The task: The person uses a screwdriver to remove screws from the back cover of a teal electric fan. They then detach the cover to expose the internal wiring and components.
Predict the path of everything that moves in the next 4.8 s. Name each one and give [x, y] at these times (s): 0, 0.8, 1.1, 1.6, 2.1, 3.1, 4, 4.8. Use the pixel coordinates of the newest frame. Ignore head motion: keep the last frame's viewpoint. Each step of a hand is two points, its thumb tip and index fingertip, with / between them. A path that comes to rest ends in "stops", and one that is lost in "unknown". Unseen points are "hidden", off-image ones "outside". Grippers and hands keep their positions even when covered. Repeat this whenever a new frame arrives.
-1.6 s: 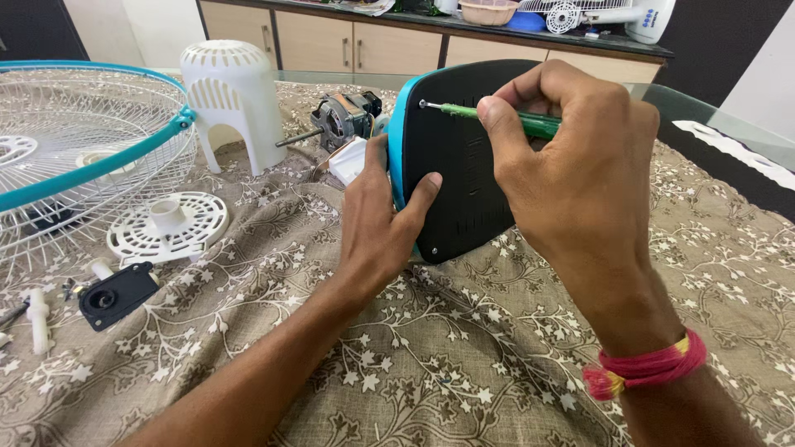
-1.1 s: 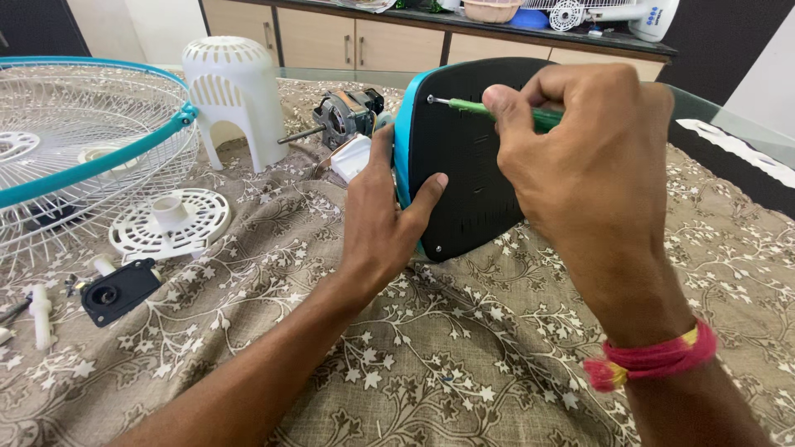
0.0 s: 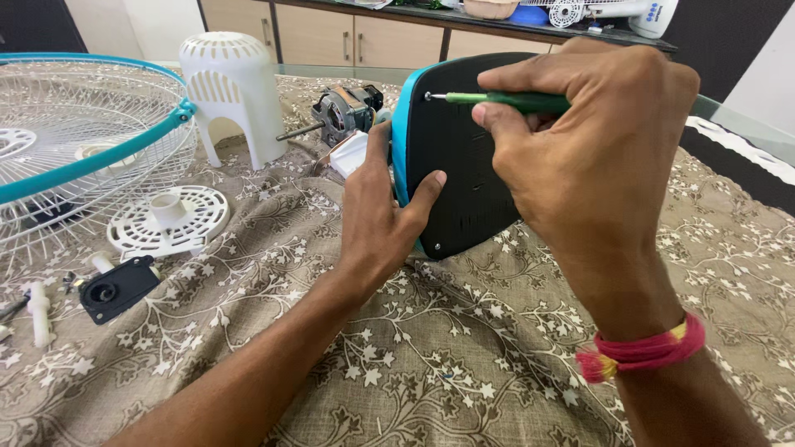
green screwdriver: [507, 101] [501, 104] [518, 95] [523, 79] [512, 99] [520, 92] [515, 101] [505, 73]
right hand: [487, 93]/[494, 77] [494, 88]/[486, 83] [492, 74]/[516, 81] [520, 73]/[512, 80] [527, 63]/[531, 62] [520, 76]/[528, 66] [513, 101]/[517, 85] [450, 91]/[468, 94]

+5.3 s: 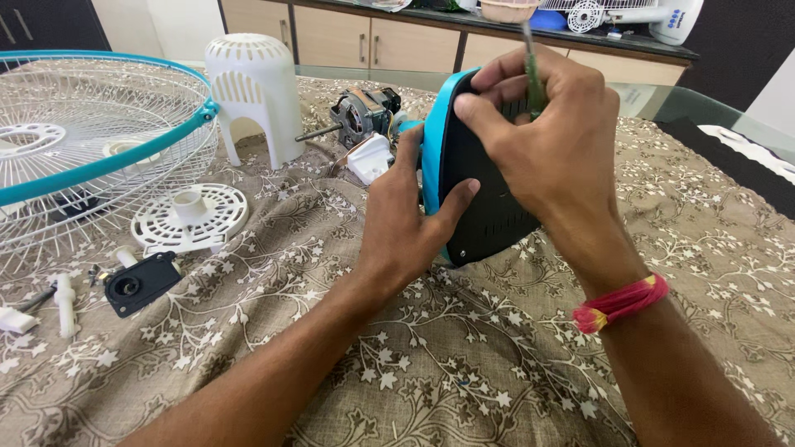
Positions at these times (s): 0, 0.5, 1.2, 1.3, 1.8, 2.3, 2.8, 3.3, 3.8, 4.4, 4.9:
green screwdriver: [534, 84] [523, 81] [511, 113] [503, 124] [425, 182] [446, 202] [542, 161] [549, 193] [497, 275] [510, 280] [515, 272]
teal fan base with black cover: [484, 168] [483, 171] [504, 153] [504, 153] [504, 153] [504, 153] [504, 153] [505, 161] [507, 161] [512, 158] [516, 157]
left hand: [476, 184]/[435, 132] [478, 185]/[435, 134] [414, 121]/[419, 101] [406, 130]/[414, 110] [232, 164]/[224, 156] [158, 244]/[137, 236] [207, 188]/[214, 191] [442, 214]/[409, 187] [449, 228]/[421, 232] [454, 223]/[431, 230] [457, 222]/[431, 228]
right hand: [473, 99]/[482, 92] [470, 98]/[476, 91] [432, 115]/[429, 113] [426, 124]/[419, 122] [351, 191]/[353, 181] [379, 218]/[381, 214] [478, 171]/[477, 164] [546, 209]/[535, 184] [504, 273]/[502, 286] [501, 275]/[503, 278] [500, 272]/[502, 268]

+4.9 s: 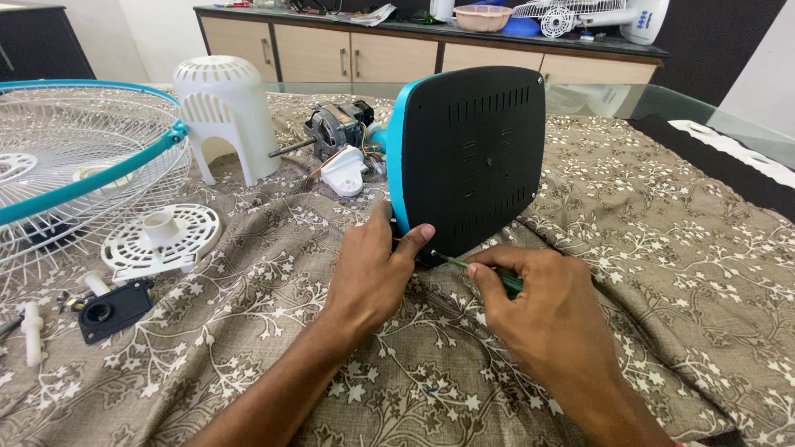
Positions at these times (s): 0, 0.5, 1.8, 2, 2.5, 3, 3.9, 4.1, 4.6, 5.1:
green screwdriver: [487, 272] [485, 279] [477, 275] [484, 275] [478, 273] [474, 287] [456, 277] [453, 279] [454, 267] [459, 270]
teal fan base with black cover: [470, 161] [468, 162] [464, 160] [454, 160] [453, 160] [475, 162] [451, 159] stops
small silver screw: [434, 252] [433, 252] [427, 254] [420, 257] [423, 252] [415, 249] [400, 243] stops
left hand: [428, 227]/[405, 234] [428, 223]/[403, 227] [427, 227]/[399, 229] [426, 225]/[394, 224] [425, 224]/[398, 223] [452, 232]/[421, 224] [392, 201]/[382, 207] [391, 203]/[377, 205] [390, 207]/[373, 197] [392, 238]/[373, 199]
right hand: [472, 273]/[475, 269] [472, 285]/[464, 272] [472, 265]/[478, 272] [470, 273]/[471, 263] [489, 255]/[483, 273] [469, 294]/[451, 270] [444, 285]/[456, 279] [441, 291]/[450, 277] [455, 263]/[451, 266] [453, 269]/[451, 261]

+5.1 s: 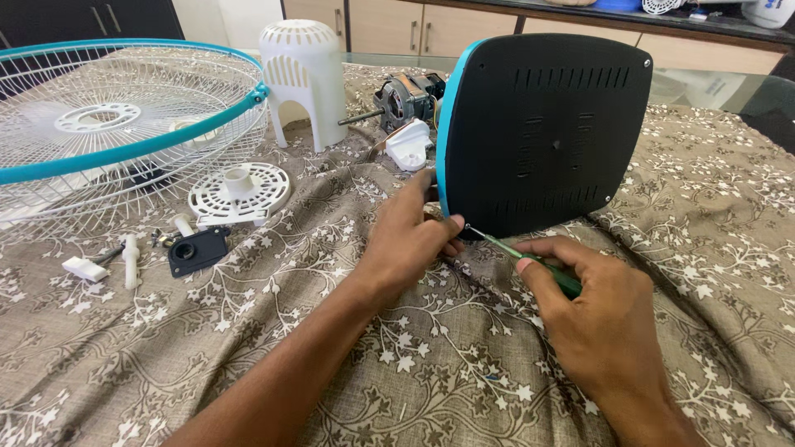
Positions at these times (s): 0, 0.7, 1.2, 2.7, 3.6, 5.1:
green screwdriver: [528, 261] [527, 267] [523, 259] [527, 263] [536, 272] [409, 252]
teal fan base with black cover: [544, 139] [546, 140] [549, 140] [553, 141] [551, 142] [468, 158]
small silver screw: [467, 225] [469, 229] [472, 229] [478, 232] [477, 232] [341, 256]
left hand: [457, 220]/[440, 179] [465, 236]/[442, 178] [467, 236]/[444, 180] [474, 238]/[451, 185] [472, 240]/[452, 189] [332, 259]/[327, 202]
right hand: [521, 259]/[519, 251] [520, 274]/[518, 246] [527, 255]/[525, 254] [527, 263]/[526, 258] [521, 279]/[532, 260] [416, 247]/[407, 222]

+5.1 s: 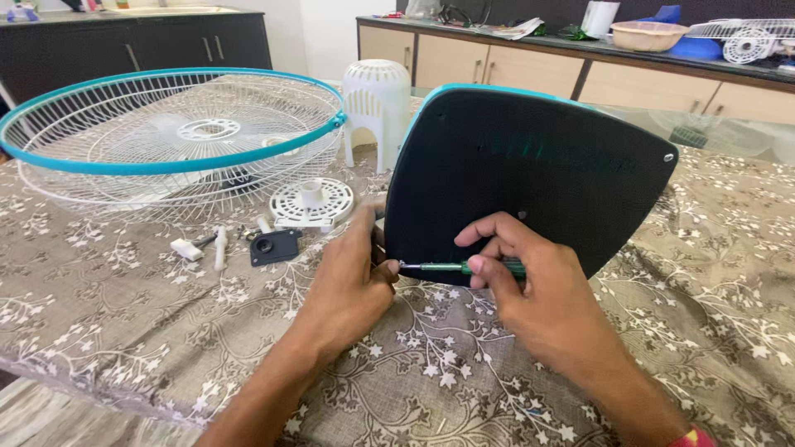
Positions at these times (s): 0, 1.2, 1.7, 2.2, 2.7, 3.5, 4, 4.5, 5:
green screwdriver: [462, 267] [509, 289] [505, 257] [481, 263] [483, 269] [509, 289] [499, 289] stops
teal fan base with black cover: [524, 189] [561, 190] [568, 185] [574, 185] [574, 185] [586, 191] stops
small silver screw: [401, 263] [446, 268] [466, 265] hidden hidden hidden hidden hidden hidden
left hand: [392, 266]/[393, 216] [440, 270]/[434, 213] [458, 250]/[453, 228] [469, 231]/[470, 228] [470, 236]/[472, 226] [490, 254]/[483, 233] [489, 255]/[481, 231] [489, 255]/[483, 233] [490, 257]/[483, 238]
right hand: [470, 263]/[462, 241] [512, 286]/[503, 281] [492, 289]/[500, 262] [480, 271]/[491, 257] [480, 275]/[492, 264] [498, 296]/[516, 277] [503, 291]/[510, 274] [505, 287]/[515, 279] [499, 297]/[504, 279]

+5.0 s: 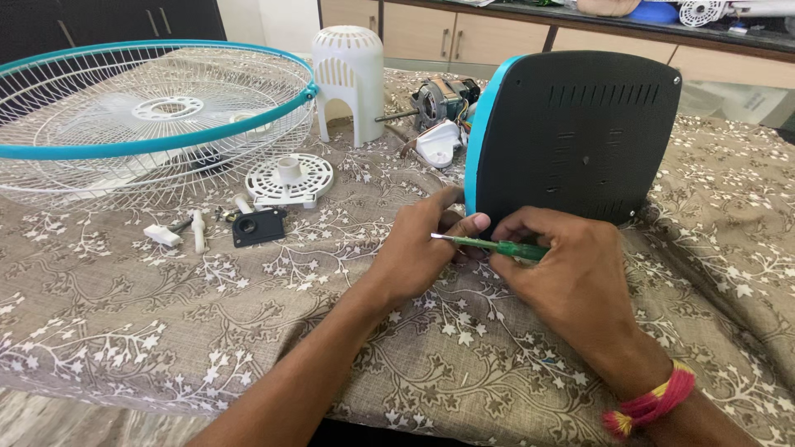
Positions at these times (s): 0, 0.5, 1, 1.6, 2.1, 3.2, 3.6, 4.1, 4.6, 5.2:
green screwdriver: [494, 245] [497, 247] [497, 246] [533, 200] [512, 223] [565, 185] [587, 209] [615, 216] [680, 153] [704, 130]
teal fan base with black cover: [573, 149] [572, 152] [573, 150] [570, 153] [570, 153] [570, 153] [569, 155] [466, 150] [460, 156] [463, 159]
left hand: [487, 218]/[476, 202] [488, 221]/[478, 208] [487, 221]/[473, 204] [496, 215]/[494, 207] [272, 185]/[272, 176] [436, 231]/[424, 218] [485, 213]/[464, 199] [344, 173]/[356, 184] [405, 124]/[360, 65] [410, 162]/[376, 163]
right hand: [497, 256]/[500, 238] [491, 253]/[498, 237] [496, 244]/[502, 230] [510, 212]/[488, 226] [498, 229]/[490, 238] [582, 190]/[558, 212] [603, 214]/[580, 220] [609, 240]/[595, 227] [678, 167]/[682, 159] [691, 132]/[696, 124]

